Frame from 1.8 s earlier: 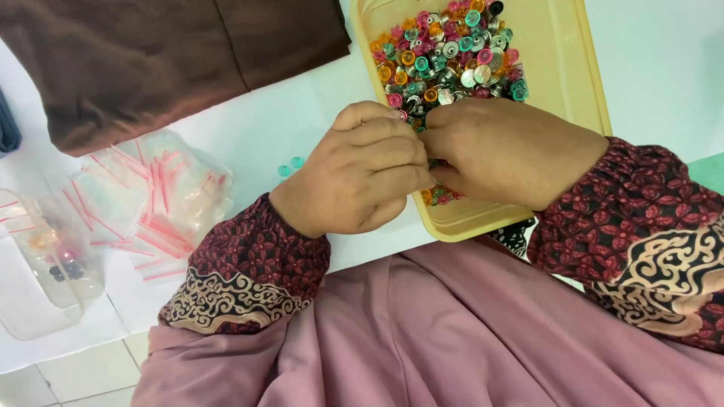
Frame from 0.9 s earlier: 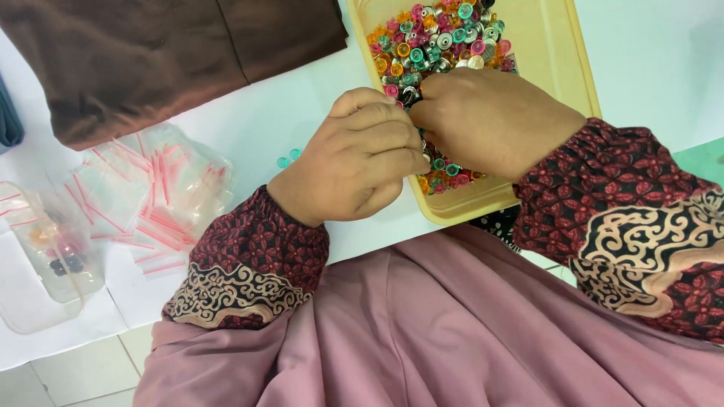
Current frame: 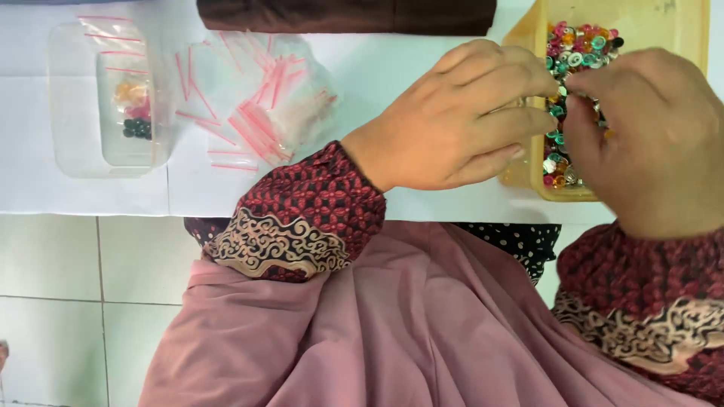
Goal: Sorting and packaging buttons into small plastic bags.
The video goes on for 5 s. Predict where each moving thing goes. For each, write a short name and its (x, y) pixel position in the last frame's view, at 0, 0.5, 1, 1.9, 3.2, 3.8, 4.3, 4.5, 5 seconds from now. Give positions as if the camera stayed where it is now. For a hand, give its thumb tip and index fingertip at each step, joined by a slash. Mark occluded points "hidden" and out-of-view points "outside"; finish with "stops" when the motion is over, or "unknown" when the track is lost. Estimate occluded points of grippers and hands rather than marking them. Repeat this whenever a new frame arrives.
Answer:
small clear zip bag with red seal: hidden hidden hidden hidden hidden hidden hidden (288, 59) (291, 32)
left hand: (529, 145)/(553, 126) (375, 82)/(387, 73) (373, 77)/(383, 67) (546, 89)/(525, 105) (336, 57)/(348, 56) outside outside outside (277, 37)/(277, 46)
right hand: (582, 87)/(578, 77) (398, 101)/(397, 95) (389, 87)/(390, 78) (578, 107)/(565, 111) (371, 90)/(373, 80) (296, 31)/(296, 23) (270, 76)/(268, 82) (272, 61)/(284, 62) (305, 27)/(303, 20)

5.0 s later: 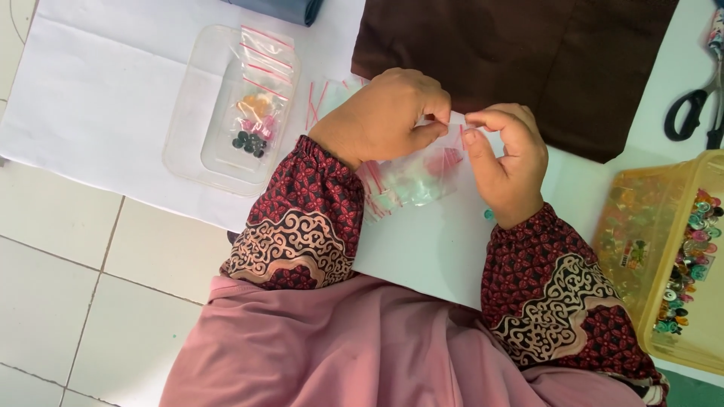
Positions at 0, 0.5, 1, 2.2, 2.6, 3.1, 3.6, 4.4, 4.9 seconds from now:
small clear zip bag with red seal: (455, 127) (464, 118) (487, 105) (566, 104) (534, 93) (487, 95) (482, 98) (506, 129) (520, 142)
left hand: (438, 126)/(435, 133) (416, 118)/(414, 115) (518, 148)/(522, 138) (509, 141)/(510, 125) (510, 134)/(509, 110) (492, 129)/(497, 112) (485, 133)/(488, 118) (518, 135)/(526, 91) (511, 125)/(530, 120)
right hand: (472, 128)/(470, 120) (493, 119)/(488, 114) (520, 118)/(522, 109) (505, 130)/(508, 134) (508, 125)/(511, 128) (504, 132)/(509, 139) (515, 134)/(513, 149) (516, 135)/(530, 142) (500, 135)/(505, 141)

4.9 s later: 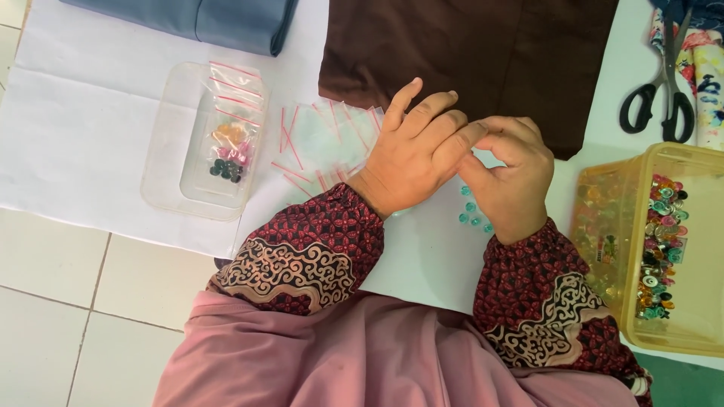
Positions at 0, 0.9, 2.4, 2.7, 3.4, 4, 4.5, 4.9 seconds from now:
small clear zip bag with red seal: (476, 145) (462, 147) (464, 156) (468, 158) (451, 144) (471, 170) (425, 117) (456, 151)
left hand: (463, 130)/(481, 124) (480, 167)/(470, 122) (478, 177)/(469, 136) (481, 182)/(474, 141) (477, 166)/(468, 123) (477, 191)/(476, 145) (449, 134)/(449, 101) (470, 174)/(468, 129)
right hand: (460, 141)/(465, 146) (464, 199)/(470, 188) (524, 158)/(524, 159) (516, 172)/(512, 169) (486, 208)/(489, 208) (490, 171)/(502, 154) (465, 213)/(472, 202) (500, 167)/(502, 160)

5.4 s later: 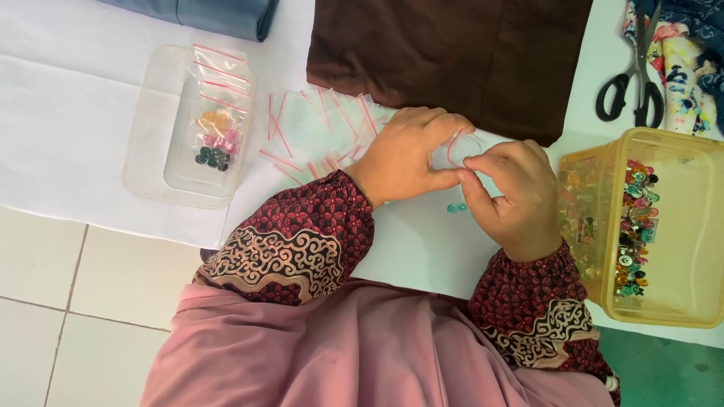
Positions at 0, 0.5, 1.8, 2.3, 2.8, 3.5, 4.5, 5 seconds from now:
small clear zip bag with red seal: (458, 151) (480, 123) (479, 192) (472, 207) (481, 228) (486, 234) (472, 209) (482, 224)
translucent teal button: (481, 205) (481, 205) (481, 205) (492, 203) (493, 223) (488, 224) hidden hidden
translucent teal button: (476, 212) (476, 212) (476, 212) (476, 212) hidden hidden (484, 210) (504, 221)
left hand: (471, 176)/(470, 126) (445, 117)/(460, 92) (465, 182)/(457, 190) (458, 201)/(454, 200) (469, 217)/(468, 222) (475, 227)/(475, 228) (451, 203)/(456, 208) (467, 215)/(471, 218)
right hand: (464, 164)/(469, 163) (514, 150)/(510, 153) (504, 213)/(502, 191) (495, 206)/(493, 198) (501, 225)/(494, 216) (496, 227)/(491, 215) (480, 216)/(486, 208) (505, 229)/(505, 215)

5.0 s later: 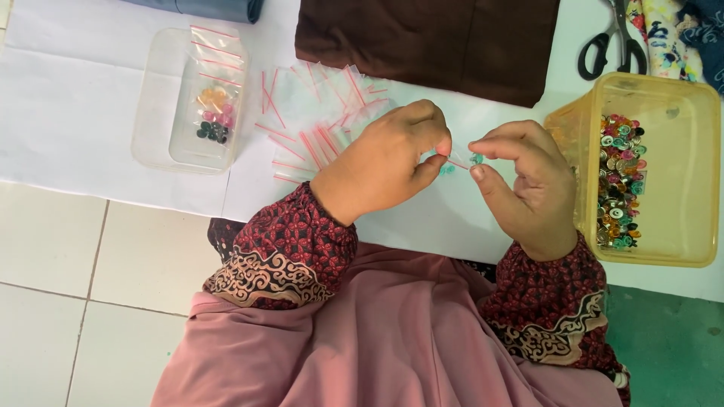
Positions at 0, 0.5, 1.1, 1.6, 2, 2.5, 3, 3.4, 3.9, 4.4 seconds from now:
small clear zip bag with red seal: (454, 159) (462, 164) (475, 159) (447, 132) (458, 160) (472, 164) (456, 147) (446, 139) (452, 164) (455, 164)
translucent teal button: (451, 170) hidden hidden (455, 169) (472, 168) (473, 157) hidden hidden hidden hidden
translucent teal button: (441, 172) (441, 172) (441, 172) (441, 172) (441, 172) (441, 172) (441, 172) (451, 170) (464, 167) hidden
left hand: (440, 154)/(443, 153) (449, 158)/(452, 160) (468, 162)/(457, 169) (431, 132)/(431, 137) (447, 156)/(450, 160) (465, 172)/(465, 169) (439, 141)/(436, 148) (431, 137)/(431, 141) (447, 158)/(447, 163) (451, 169)/(450, 172)
right hand: (475, 162)/(474, 148) (475, 153)/(476, 135) (489, 140)/(488, 140) (455, 174)/(452, 165) (470, 169)/(466, 158) (476, 164)/(469, 149) (480, 159)/(475, 152) (441, 174)/(439, 176) (473, 165)/(466, 161) (466, 163)/(462, 160)

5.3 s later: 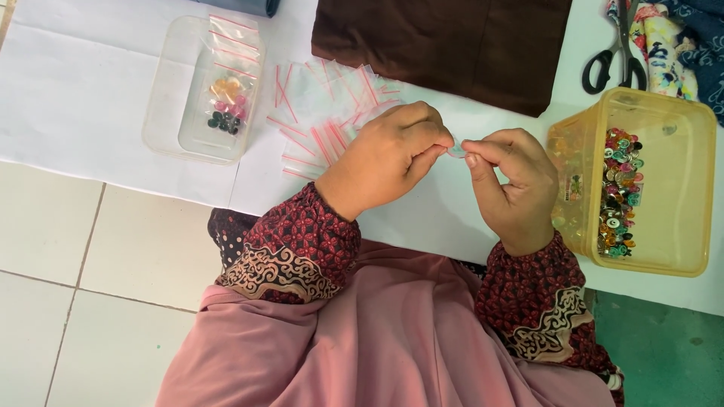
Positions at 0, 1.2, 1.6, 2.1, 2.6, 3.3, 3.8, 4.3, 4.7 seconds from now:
small clear zip bag with red seal: (457, 151) (269, 119) (216, 115) (239, 109) (232, 123) stops
left hand: (446, 141)/(447, 144) (233, 123)/(220, 90) (178, 127)/(166, 83) (236, 138)/(235, 140) (289, 212)/(290, 202) (656, 220)/(654, 215) (627, 151)/(636, 152) (611, 141)/(662, 134) (616, 138)/(653, 129)
right hand: (472, 150)/(465, 142) (290, 107)/(287, 98) (235, 102)/(227, 88) (248, 97)/(229, 88) (299, 194)/(287, 195) (633, 230)/(628, 209) (646, 146)/(621, 133) (623, 147)/(608, 134) (606, 144)/(596, 139)

